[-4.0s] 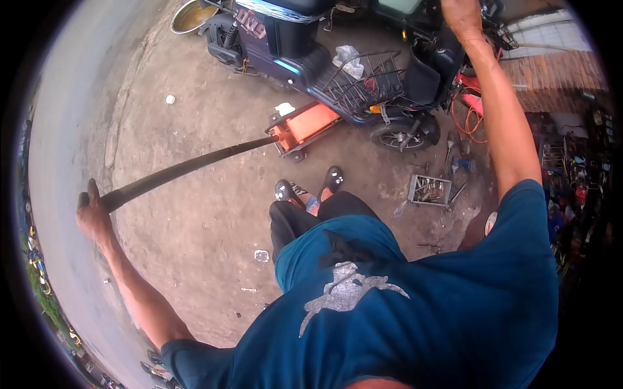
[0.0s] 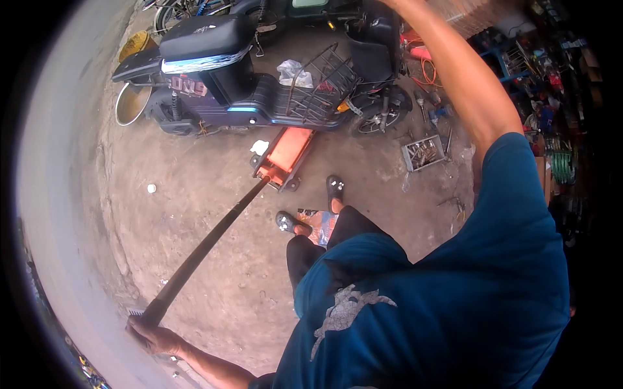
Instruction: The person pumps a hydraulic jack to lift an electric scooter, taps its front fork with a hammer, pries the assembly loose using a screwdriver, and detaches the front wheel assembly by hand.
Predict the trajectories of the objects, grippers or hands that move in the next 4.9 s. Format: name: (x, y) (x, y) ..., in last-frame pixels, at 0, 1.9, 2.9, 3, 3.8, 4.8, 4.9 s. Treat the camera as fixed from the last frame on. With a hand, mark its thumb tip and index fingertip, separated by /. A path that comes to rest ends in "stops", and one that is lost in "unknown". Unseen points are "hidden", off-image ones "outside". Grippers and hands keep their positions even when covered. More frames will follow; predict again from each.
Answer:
orange hydraulic floor jack: hidden (300, 155) (287, 155) stops
dark electric scooter: hidden (288, 85) (317, 92) (317, 92) (330, 75) (321, 69) (318, 70)

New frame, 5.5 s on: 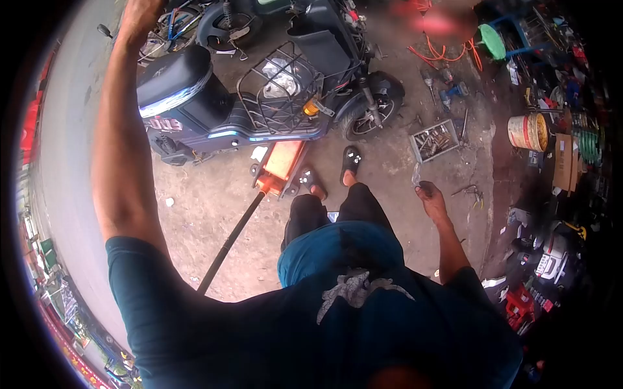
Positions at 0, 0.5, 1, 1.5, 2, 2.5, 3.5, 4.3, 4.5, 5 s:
dark electric scooter: (268, 97) (269, 97) (268, 95) (271, 99) (279, 86) (305, 53) stops
left hand: outside outside outside outside outside (263, 101)/(247, 89) (353, 127)/(348, 116) (420, 175)/(413, 168) (409, 138)/(403, 131) (422, 34)/(414, 28)
right hand: (417, 188)/(421, 183) (413, 238)/(414, 239) (418, 228)/(418, 228) (420, 229)/(420, 229) (423, 234)/(421, 234) (476, 215)/(474, 218) (460, 222)/(458, 224) (498, 193)/(498, 196) (488, 198)/(487, 199) (496, 182)/(494, 183)

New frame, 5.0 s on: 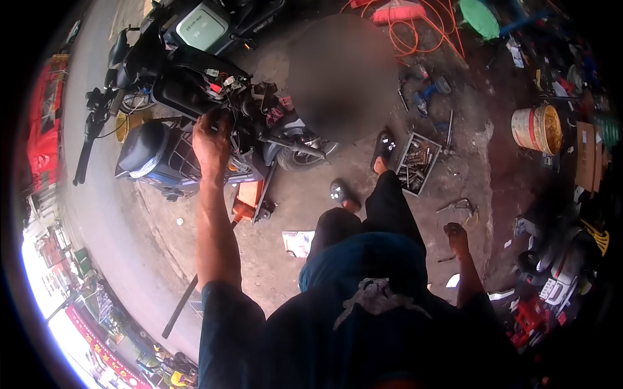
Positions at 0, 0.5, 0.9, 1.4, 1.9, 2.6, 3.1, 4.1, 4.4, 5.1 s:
dark electric scooter: (200, 117) (200, 117) (200, 117) (200, 117) (200, 117) (200, 117) (226, 118) (238, 115) (244, 118) (244, 125)
ball-peen hammer: (450, 134) (450, 134) (450, 134) (450, 134) (450, 134) (450, 134) (451, 130) hidden hidden (339, 173)
left hand: (226, 118)/(221, 111) (320, 197)/(314, 193) (342, 208)/(338, 211) (403, 120)/(408, 124) (446, 84)/(446, 82) (427, 85)/(429, 83) (452, 111)/(454, 113) (405, 118)/(408, 120) (433, 132)/(434, 134) (351, 153)/(354, 154)
right hand: (445, 228)/(447, 226) (458, 127)/(459, 122) (365, 147)/(353, 138) (382, 62)/(378, 67) (382, 35)/(384, 32) (291, 111)/(283, 111) (280, 117)/(272, 117) (277, 119)/(273, 118) stops

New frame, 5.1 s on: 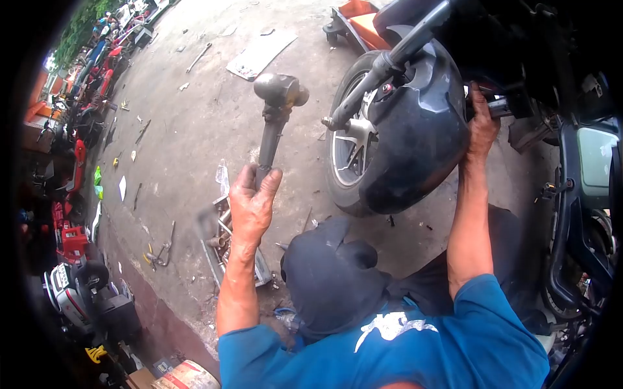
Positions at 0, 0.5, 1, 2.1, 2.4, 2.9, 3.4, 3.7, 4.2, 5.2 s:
dark electric scooter: (487, 53) (486, 51) (483, 47) (478, 44) (471, 41) (461, 47) (387, 45) (368, 29) (347, 31) (339, 38)
ball-peen hammer: (273, 122) (295, 107) (291, 107) (299, 105) (304, 111) (285, 126) (214, 149) (381, 221) (414, 171) (410, 171)
left hand: (275, 169)/(271, 175) (289, 152)/(281, 158) (288, 154)/(278, 163) (301, 148)/(288, 154) (303, 148)/(289, 155) (287, 166)/(285, 176) (268, 211)/(261, 189) (397, 266)/(390, 255) (419, 198)/(412, 189) (408, 198)/(401, 187)
right hand: (469, 94)/(471, 81) (472, 89)/(474, 80) (476, 85)/(474, 85) (475, 85)/(472, 90) (478, 86)/(475, 92) (477, 86)/(474, 86) (483, 110)/(471, 99) (497, 126)/(485, 108) (486, 124)/(474, 111) (484, 119)/(470, 109)

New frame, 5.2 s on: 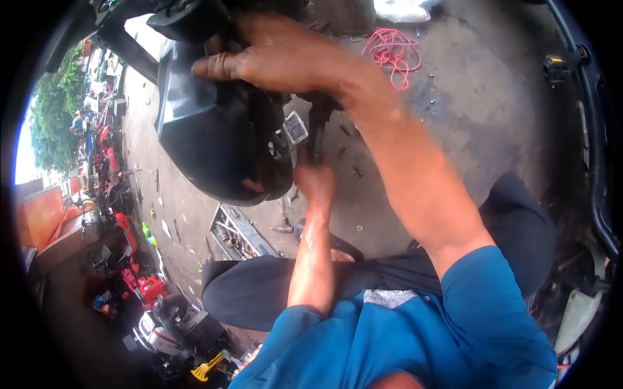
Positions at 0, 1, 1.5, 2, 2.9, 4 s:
dark electric scooter: (195, 49) outside outside (132, 13) (139, 17) (251, 51)
ball-peen hammer: (317, 124) (313, 113) (331, 143) (327, 186) (327, 186) hidden
left hand: (323, 157)/(312, 147) (323, 145)/(314, 137) (335, 176)/(331, 168) (311, 215)/(294, 202) (295, 248)/(299, 241) (290, 265)/(299, 258)
right hand: (204, 81)/(225, 61) (185, 72)/(205, 32) (181, 67)/(200, 35) outside/(173, 28) outside/(180, 20) (241, 6)/outside

